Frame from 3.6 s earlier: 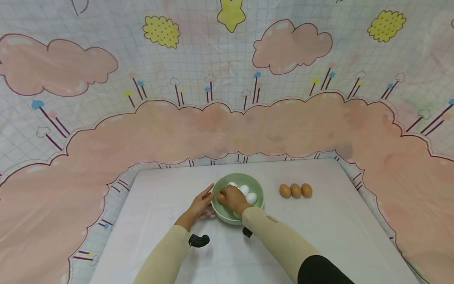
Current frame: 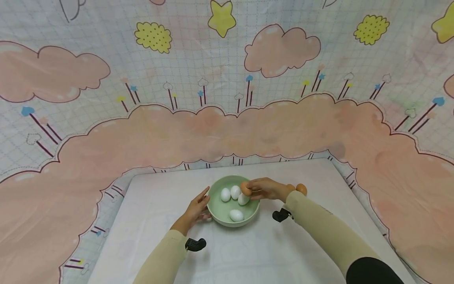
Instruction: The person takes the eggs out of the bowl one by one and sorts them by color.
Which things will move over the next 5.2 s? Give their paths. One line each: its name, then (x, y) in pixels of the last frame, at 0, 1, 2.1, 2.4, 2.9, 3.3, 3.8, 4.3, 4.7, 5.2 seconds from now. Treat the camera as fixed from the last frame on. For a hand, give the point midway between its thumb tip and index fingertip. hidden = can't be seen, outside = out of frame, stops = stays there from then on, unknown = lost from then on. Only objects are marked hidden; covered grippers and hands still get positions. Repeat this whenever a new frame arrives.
brown egg: (245, 189) (265, 184) (296, 183) (303, 184) (310, 186) (312, 188) stops
right hand: (243, 185) (262, 180) (292, 180) (299, 180) (305, 184) (306, 186) (305, 188) (308, 189) (310, 184) (284, 177)

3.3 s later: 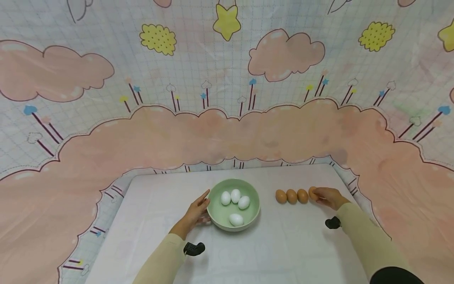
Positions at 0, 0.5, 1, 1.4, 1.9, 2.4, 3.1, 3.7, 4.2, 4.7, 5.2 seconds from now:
right hand: (307, 191) (307, 193) (310, 194) (311, 189) (285, 181) (251, 187) (228, 206) (227, 213) (227, 216) (227, 216) (227, 211)

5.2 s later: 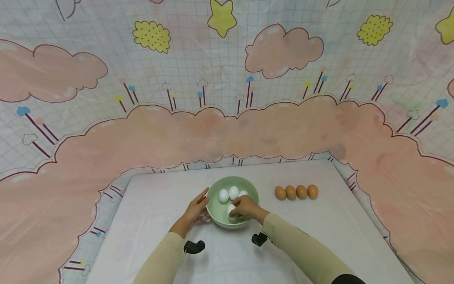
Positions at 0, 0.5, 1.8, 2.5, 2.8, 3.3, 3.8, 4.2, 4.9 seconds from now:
white egg: (233, 211) (234, 208) (266, 209) (281, 212) (283, 212) (284, 211) (284, 211) (276, 210) (276, 210)
right hand: (226, 210) (228, 208) (261, 207) (276, 211) (278, 210) (279, 210) (281, 208) (281, 196) (244, 192)

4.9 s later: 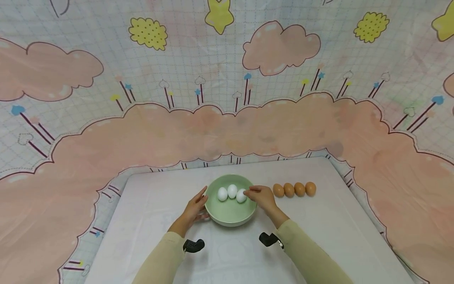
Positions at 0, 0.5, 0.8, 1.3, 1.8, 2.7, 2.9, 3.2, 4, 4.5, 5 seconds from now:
white egg: (241, 196) (241, 196) (241, 195) (239, 195) (239, 195) (237, 196) (239, 195) (241, 195) (253, 193) (263, 193) (276, 197)
right hand: (242, 190) (237, 192) (235, 192) (233, 196) (233, 197) (232, 194) (234, 194) (236, 194) (249, 193) (260, 192) (273, 194)

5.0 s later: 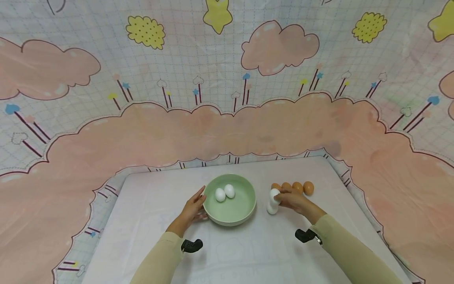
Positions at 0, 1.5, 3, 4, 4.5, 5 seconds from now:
white egg: (275, 196) (285, 208) hidden (281, 207) stops
right hand: (271, 194) (281, 206) (235, 183) (224, 188) stops

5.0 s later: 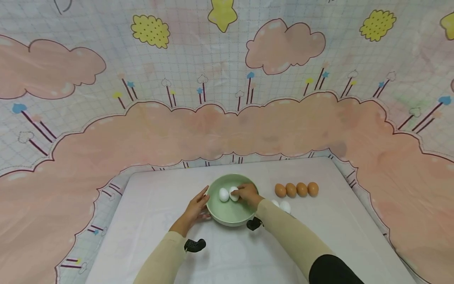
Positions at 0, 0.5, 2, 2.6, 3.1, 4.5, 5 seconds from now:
white egg: (234, 193) (235, 195) (248, 197) (260, 198) (273, 200) (295, 206) (297, 208)
right hand: (229, 191) (230, 193) (244, 194) (256, 195) (270, 196) (291, 203) (293, 206)

